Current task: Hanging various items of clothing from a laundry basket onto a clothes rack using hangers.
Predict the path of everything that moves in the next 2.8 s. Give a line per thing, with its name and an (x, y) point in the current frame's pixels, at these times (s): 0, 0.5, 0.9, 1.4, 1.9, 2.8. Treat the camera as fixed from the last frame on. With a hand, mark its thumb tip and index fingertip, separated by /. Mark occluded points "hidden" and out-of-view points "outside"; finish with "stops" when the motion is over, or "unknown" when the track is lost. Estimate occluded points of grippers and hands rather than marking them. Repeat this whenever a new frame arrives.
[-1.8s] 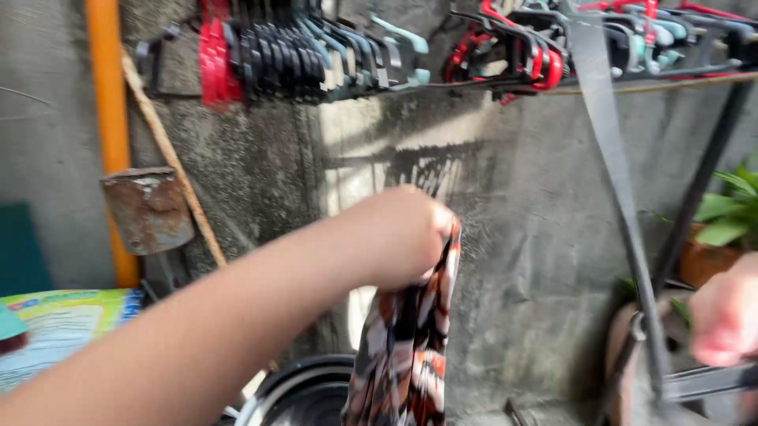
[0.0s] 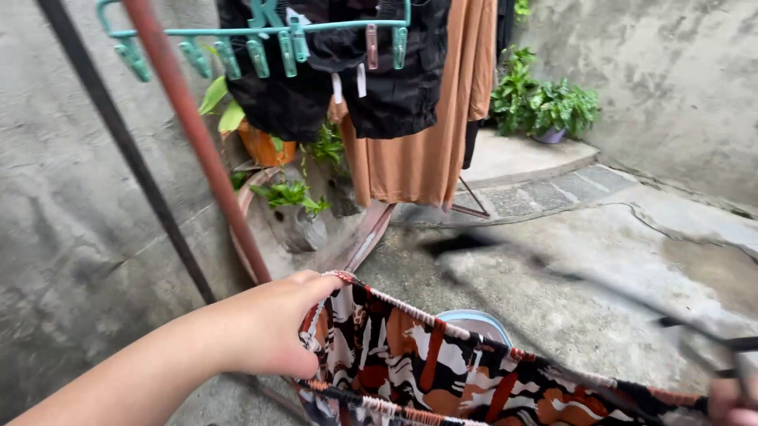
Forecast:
black plastic hanger: hidden (516, 187) (616, 44) (598, 51) (642, 16) (603, 67)
brown, black and white patterned gathered blouse: (462, 373) (504, 222) (560, 137) (601, 125) (598, 84) (638, 110)
left hand: (312, 366)/(350, 278) (390, 178)/(407, 161) (481, 8)/outside (521, 44)/(501, 40) outside (539, 46)/(532, 53)

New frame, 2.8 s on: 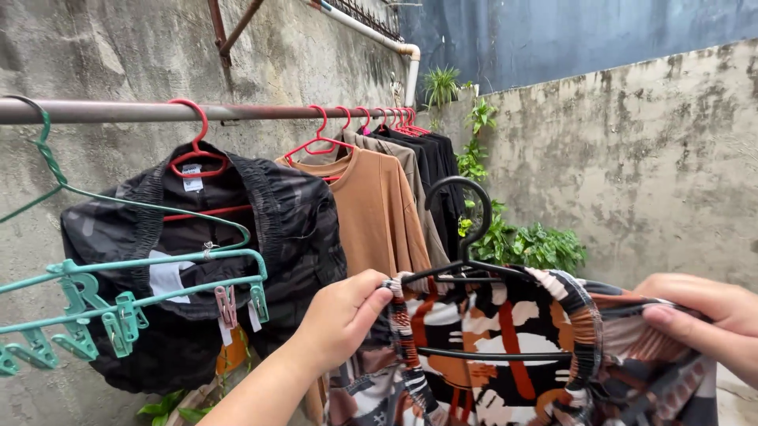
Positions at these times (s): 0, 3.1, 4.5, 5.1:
brown, black and white patterned gathered blouse: (509, 355) (295, 224) stops
dark camouflage shorts on a red hanger: (207, 266) (98, 320) hidden hidden
right hand: (651, 315)/(628, 300) (114, 253)/(108, 238) outside outside

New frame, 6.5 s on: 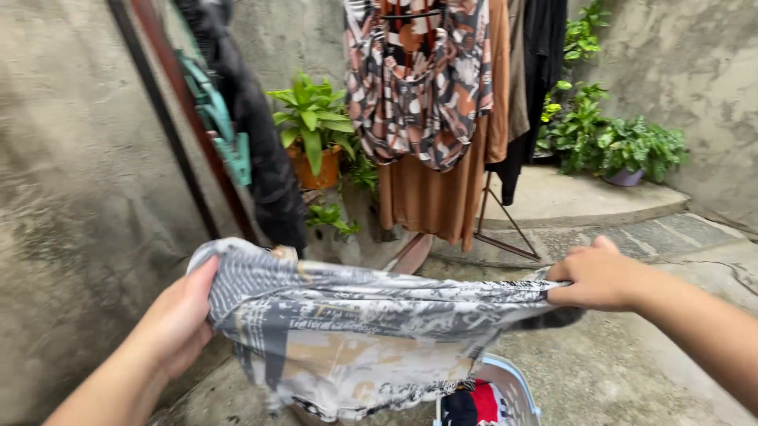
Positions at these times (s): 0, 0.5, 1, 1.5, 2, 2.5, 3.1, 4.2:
grey, white and yellow printed blouse: (379, 325) (294, 293) (119, 290) (74, 269) outside outside hidden outside
right hand: (545, 294)/(551, 292) (353, 210)/(326, 190) (123, 111)/outside (93, 102)/(7, 14) (117, 205)/(135, 181) outside unknown

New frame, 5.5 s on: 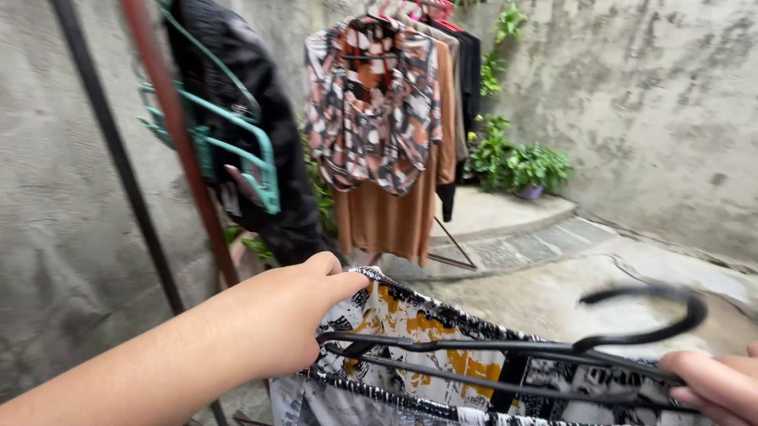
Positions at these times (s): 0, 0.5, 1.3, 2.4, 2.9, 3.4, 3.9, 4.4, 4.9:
grey, white and yellow printed blouse: (450, 367) (608, 411) (553, 255) (587, 210) (534, 178) (516, 166) (472, 175) (447, 171) (443, 172)
black plastic hanger: (545, 361) (633, 368) (559, 186) (582, 164) (527, 124) (514, 122) (480, 134) (443, 133) (440, 115)
left hand: (304, 338)/(359, 289) (446, 383)/(456, 355) (451, 216)/(474, 183) (542, 172)/(530, 175) (507, 128)/(493, 131) (503, 111)/(488, 111) (456, 127)/(441, 128) (383, 132)/(370, 144) (382, 115)/(369, 114)
right hand: (692, 391)/(681, 376) outside (652, 232)/(679, 243) (635, 178)/(653, 173) (625, 165)/(607, 153) (575, 117)/(567, 118) (515, 155)/(518, 134) (494, 139)/(487, 143) (487, 117)/(483, 128)

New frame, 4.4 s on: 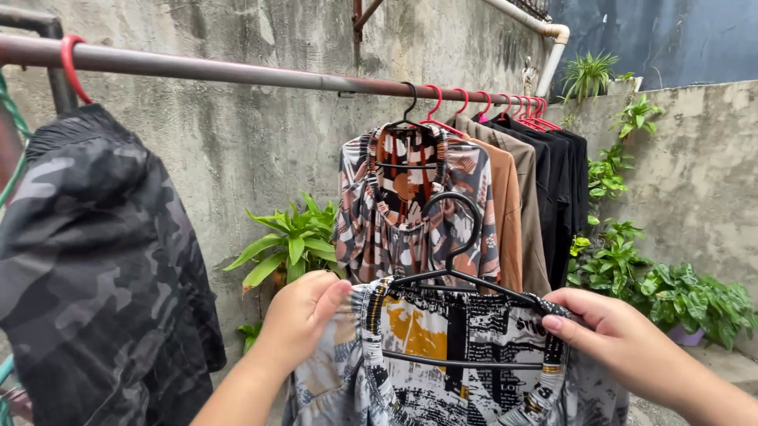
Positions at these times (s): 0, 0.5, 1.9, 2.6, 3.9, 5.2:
grey, white and yellow printed blouse: (456, 361) (452, 372) (363, 232) stops
black plastic hanger: (452, 298) (451, 271) (360, 146) stops
left hand: (347, 288)/(336, 298) (329, 273)/(319, 265) (287, 424)/(284, 394) outside outside (361, 327)/(373, 328)
right hand: (547, 321)/(538, 321) (537, 281)/(532, 294) (407, 169)/(421, 149) outside outside (618, 361)/(609, 355)

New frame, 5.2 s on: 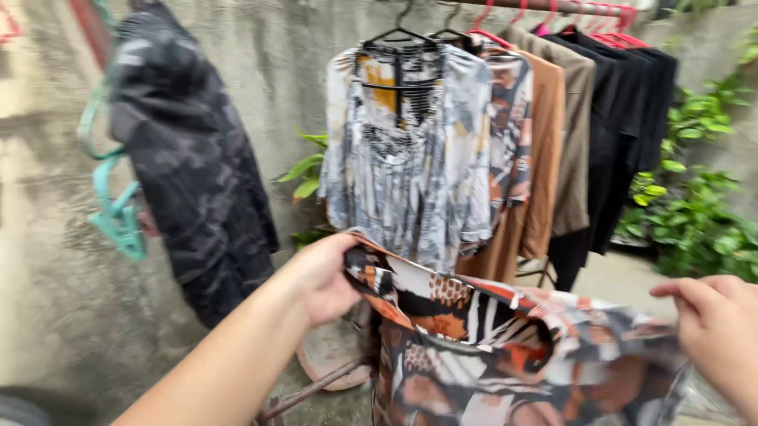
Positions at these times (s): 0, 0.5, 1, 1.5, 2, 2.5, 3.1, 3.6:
orange, black and white patterned top: (509, 349) outside outside outside outside outside outside outside
black notched plastic hanger: hidden hidden outside outside outside outside outside (31, 344)
left hand: (366, 235)/(378, 237) outside outside outside outside outside outside outside

